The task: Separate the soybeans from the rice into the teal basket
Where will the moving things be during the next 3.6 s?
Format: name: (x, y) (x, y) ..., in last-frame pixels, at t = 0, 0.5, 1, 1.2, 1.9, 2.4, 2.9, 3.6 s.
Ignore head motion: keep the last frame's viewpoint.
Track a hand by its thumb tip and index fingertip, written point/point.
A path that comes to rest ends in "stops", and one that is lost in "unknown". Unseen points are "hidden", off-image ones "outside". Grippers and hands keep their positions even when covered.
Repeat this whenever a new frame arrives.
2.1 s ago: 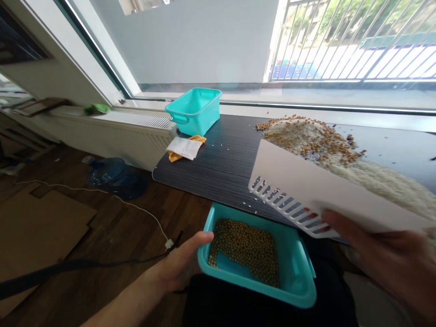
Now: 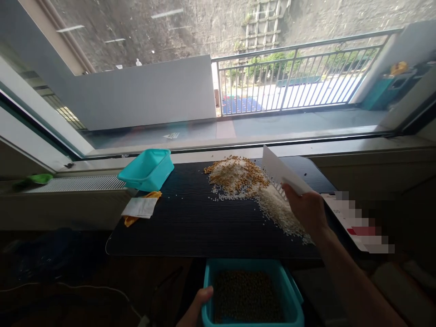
white slotted plastic divider: (283, 177) (267, 171) (257, 182) (254, 184) (250, 189) (248, 188) (244, 194) (248, 200)
teal basket with soybeans: (251, 296) (247, 292) (244, 288) stops
small batch of soybeans and rice: hidden (249, 182) (243, 187) (240, 190) (238, 195) (236, 199) (235, 200) (234, 206)
right hand: (282, 187)/(287, 184) (267, 178)/(271, 173) (261, 190)/(262, 186) (258, 193)/(260, 189) (255, 198)/(255, 193) (252, 198)/(252, 191) (249, 203)/(248, 198) (253, 205)/(252, 200)

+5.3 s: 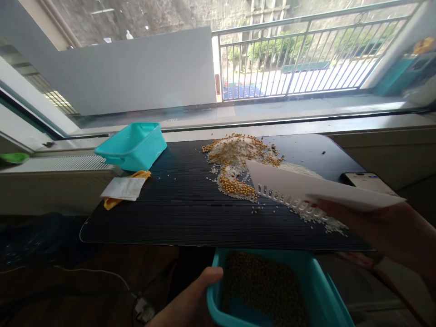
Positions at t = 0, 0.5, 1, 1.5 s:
white slotted plastic divider: (315, 195) (286, 188) (269, 178) (281, 204)
teal basket with soybeans: (274, 293) (261, 288) (258, 288) (252, 289)
small batch of soybeans and rice: (236, 187) (235, 188) (237, 192) (225, 199)
left hand: (220, 266)/(248, 278) (207, 267)/(233, 272) (206, 265)/(228, 273) (200, 264)/(222, 271)
right hand: (317, 204)/(318, 203) (289, 197)/(287, 191) (273, 188)/(272, 181) (284, 213)/(281, 205)

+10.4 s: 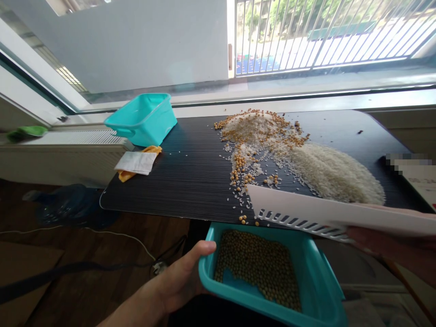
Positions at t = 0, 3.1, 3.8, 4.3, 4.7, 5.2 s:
white slotted plastic divider: hidden (317, 164) (300, 176) (342, 186) (333, 188) (322, 184)
small batch of soybeans and rice: (245, 173) (246, 175) (244, 182) (247, 176) stops

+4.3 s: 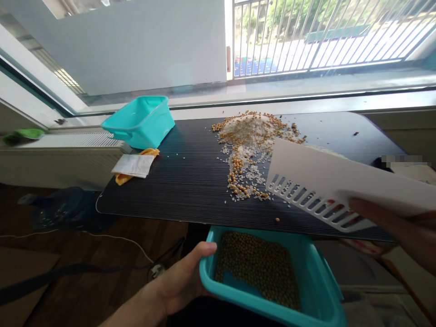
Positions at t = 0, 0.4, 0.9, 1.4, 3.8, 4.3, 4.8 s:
white slotted plastic divider: (337, 188) (329, 190) (318, 187) (305, 182) hidden (287, 170) (290, 174)
teal basket with soybeans: (269, 275) (269, 274) (269, 274) (268, 275) (264, 271) (260, 270) (258, 270)
small batch of soybeans and rice: (244, 178) (243, 179) (241, 178) (238, 178) hidden (237, 181) (235, 182)

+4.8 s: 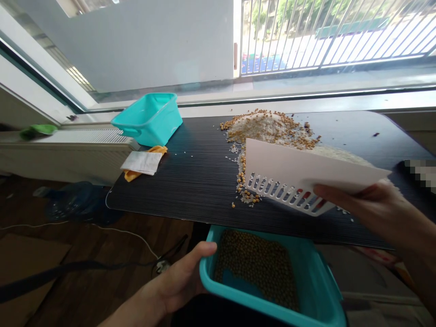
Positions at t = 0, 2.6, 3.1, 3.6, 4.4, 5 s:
white slotted plastic divider: (305, 176) (273, 202) (328, 182) (335, 162) (291, 167) (293, 160)
teal basket with soybeans: (268, 274) (253, 267) (258, 269) (264, 268) (260, 267) (219, 249)
small batch of soybeans and rice: (245, 183) (244, 166) (244, 166) (244, 166) (236, 178) (238, 176)
left hand: (215, 242)/(235, 252) (203, 238)/(223, 246) (210, 237)/(228, 246) (212, 236)/(231, 247) (209, 238)/(227, 249) (178, 231)/(196, 238)
right hand: (314, 190)/(309, 185) (282, 220)/(279, 207) (321, 199)/(325, 197) (329, 181)/(330, 184) (296, 179)/(295, 178) (296, 177)/(298, 178)

